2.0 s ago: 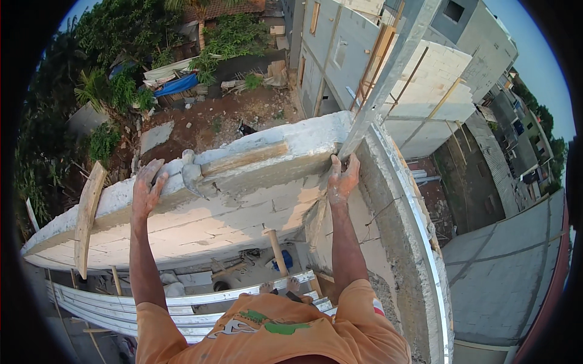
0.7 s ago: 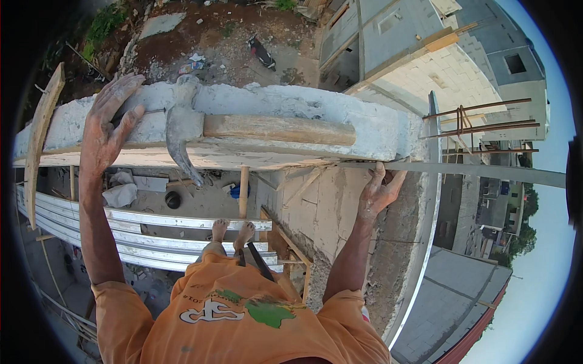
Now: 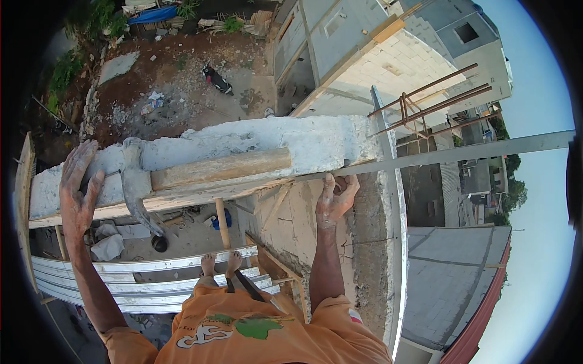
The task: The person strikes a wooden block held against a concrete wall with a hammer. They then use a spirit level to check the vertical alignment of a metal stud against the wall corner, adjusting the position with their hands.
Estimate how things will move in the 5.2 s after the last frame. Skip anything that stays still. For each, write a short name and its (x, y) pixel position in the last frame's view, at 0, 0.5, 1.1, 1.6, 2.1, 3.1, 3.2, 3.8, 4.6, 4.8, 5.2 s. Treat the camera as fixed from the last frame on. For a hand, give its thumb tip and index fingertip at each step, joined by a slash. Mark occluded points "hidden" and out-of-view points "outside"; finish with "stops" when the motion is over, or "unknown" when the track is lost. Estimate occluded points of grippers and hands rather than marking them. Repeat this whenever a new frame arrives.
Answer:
long grey metal stud: (387, 165) (386, 158) (373, 129) (359, 132) (335, 111) (370, 125) (370, 126) (381, 110) (363, 127) (372, 127) (380, 134)
left hand: (100, 175)/(92, 147) (98, 176)/(92, 150) (102, 167)/(96, 146) (101, 166)/(96, 142) (109, 178)/(100, 131) (404, 147)/(395, 124) (404, 146)/(395, 122) (409, 156)/(398, 129) (338, 166)/(346, 125) (340, 165)/(348, 126) (343, 155)/(350, 125)
right hand: (329, 174)/(349, 168) (327, 176)/(351, 169) (322, 169)/(345, 162) (319, 168)/(346, 160) (306, 166)/(339, 157) (312, 174)/(337, 171) (313, 173)/(338, 170) (308, 163)/(332, 162) (298, 165)/(326, 161) (305, 164)/(331, 162) (312, 173)/(340, 168)

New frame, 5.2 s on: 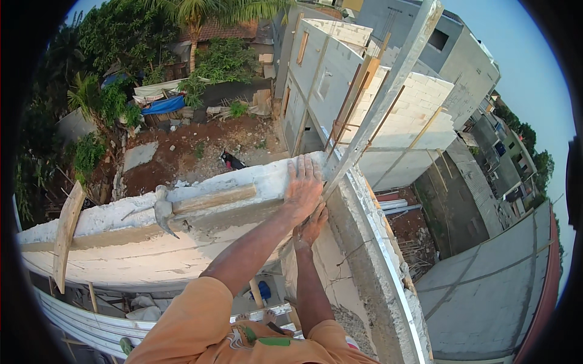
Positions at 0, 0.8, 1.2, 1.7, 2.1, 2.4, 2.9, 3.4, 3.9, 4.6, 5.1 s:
long grey metal stud: (346, 162) (368, 167) (364, 170) (352, 172) (344, 170) (338, 167) (345, 167) (338, 169) (331, 165) (325, 152) (321, 152)
left hand: (318, 188)/(314, 162) (322, 185)/(317, 165) (323, 185)/(318, 163) (320, 188)/(316, 163) (325, 199)/(315, 162) (324, 196)/(313, 161) (326, 197)/(315, 162) (324, 195)/(313, 162) (315, 183)/(316, 167) (330, 182)/(325, 175) (326, 181)/(325, 173)
right hand: (304, 213)/(325, 201) (321, 216)/(325, 208) (326, 220)/(326, 211) (311, 215)/(320, 205) (302, 213)/(323, 204) (302, 215)/(323, 203) (299, 215)/(322, 206) (300, 213)/(321, 206) (291, 220)/(319, 204) (291, 222)/(319, 204) (294, 219)/(316, 204)

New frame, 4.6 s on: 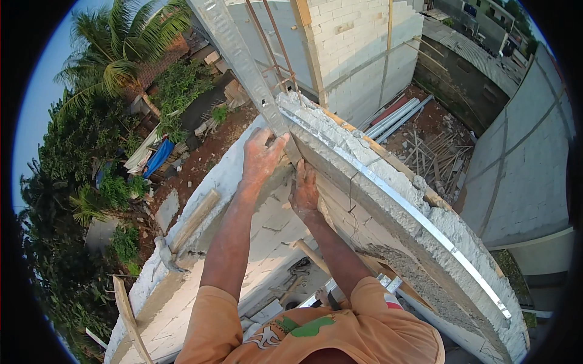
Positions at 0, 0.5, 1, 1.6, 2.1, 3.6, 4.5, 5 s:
long grey metal stud: (271, 111) (267, 114) (266, 115) (288, 113) (302, 110) (271, 119) (266, 124) (249, 124)
left hand: (286, 138)/(280, 133) (282, 139)/(278, 132) (280, 141)/(276, 133) (287, 141)/(281, 133) (289, 140)/(283, 137) (279, 142)/(277, 137) (273, 143)/(270, 139) (274, 147)/(265, 131)
right hand: (292, 192)/(305, 159) (291, 187)/(300, 162) (291, 180)/(302, 159) (303, 178)/(307, 158) (306, 183)/(308, 171) (297, 187)/(306, 173) (294, 190)/(302, 171) (293, 193)/(300, 171)

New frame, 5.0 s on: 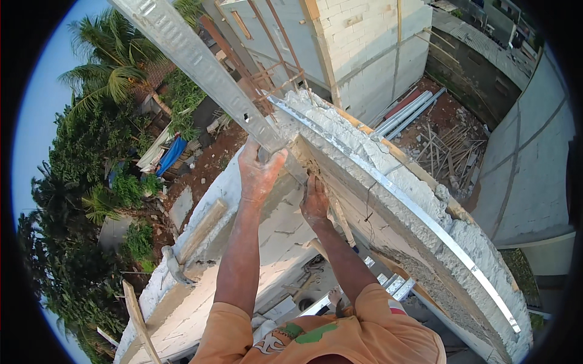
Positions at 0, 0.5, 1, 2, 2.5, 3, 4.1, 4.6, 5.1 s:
long grey metal stud: (258, 126) (281, 130) (321, 108) (297, 122) (281, 125) (268, 127) (307, 103) (313, 112) (303, 115)
left hand: (284, 151)/(274, 134) (296, 167)/(264, 138) (304, 165)/(268, 136) (300, 166)/(271, 134) (295, 166)/(274, 137) (291, 167)/(274, 141) (302, 150)/(293, 126) (307, 157)/(289, 128) (301, 162)/(285, 134)
right hand: (306, 195)/(314, 172) (306, 195)/(314, 171) (314, 188)/(321, 169) (312, 190)/(321, 169) (307, 192)/(323, 168) (300, 208)/(313, 186) (291, 150)/(293, 130) (315, 180)/(318, 162) (313, 180)/(313, 164)

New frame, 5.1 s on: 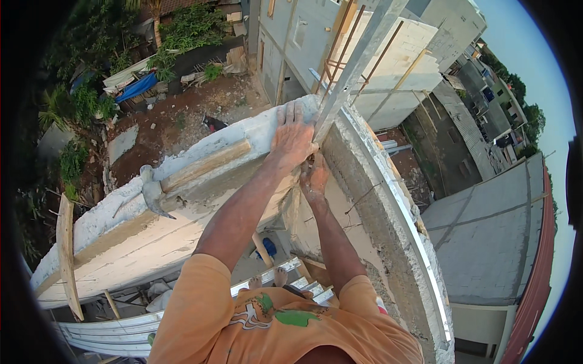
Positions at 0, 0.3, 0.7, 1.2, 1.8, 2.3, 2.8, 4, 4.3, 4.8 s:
long grey metal stud: (331, 109) (327, 110) (323, 118) (348, 127) (385, 129) (372, 127) (352, 113) (321, 108) (326, 114) (360, 97)
left hand: (314, 144)/(314, 116) (313, 146)/(309, 115) (304, 152)/(294, 115) (289, 161)/(286, 135) (293, 159)/(290, 138) (292, 157)/(289, 137) (303, 146)/(291, 126) (312, 145)/(302, 108) (315, 146)/(315, 110) (319, 125)/(317, 103)
right hand: (305, 164)/(312, 151) (300, 163)/(315, 146) (298, 164)/(317, 145) (304, 162)/(321, 145) (314, 170)/(320, 160) (313, 162)/(317, 155) (301, 161)/(319, 142) (309, 168)/(325, 148) (319, 180)/(331, 165) (175, 158)/(166, 142)

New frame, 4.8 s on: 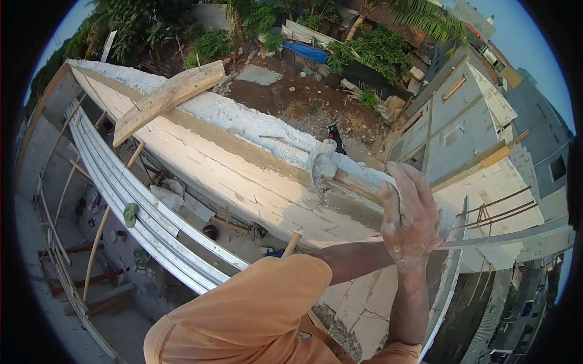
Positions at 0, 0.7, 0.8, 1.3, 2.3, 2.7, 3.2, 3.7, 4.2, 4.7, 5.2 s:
long grey metal stud: (474, 242) (456, 237) (455, 243) (454, 235) (441, 213) (442, 208) (439, 203) (440, 202) (438, 204) (443, 206) (443, 204)
thin bent metal pin: (284, 141) hidden hidden hidden (400, 276) (397, 262) (406, 250) (402, 246) (405, 241) stops
left hand: (437, 235)/(449, 220) (425, 237)/(441, 223) (423, 243)/(442, 228) (417, 246)/(440, 225) (412, 239)/(429, 219) (414, 237)/(425, 215) (412, 234)/(429, 215) (412, 235)/(433, 217) (413, 234)/(434, 217) (418, 235)/(437, 216) (420, 236)/(432, 219)
right hand: (386, 181)/(391, 164) (245, 146)/(247, 143) (246, 149)/(250, 147) (231, 149)/(237, 145) (403, 277)/(405, 276) (403, 266)/(401, 265) (411, 253)/(410, 251) (407, 249)/(407, 247) (401, 248)/(408, 246) stops

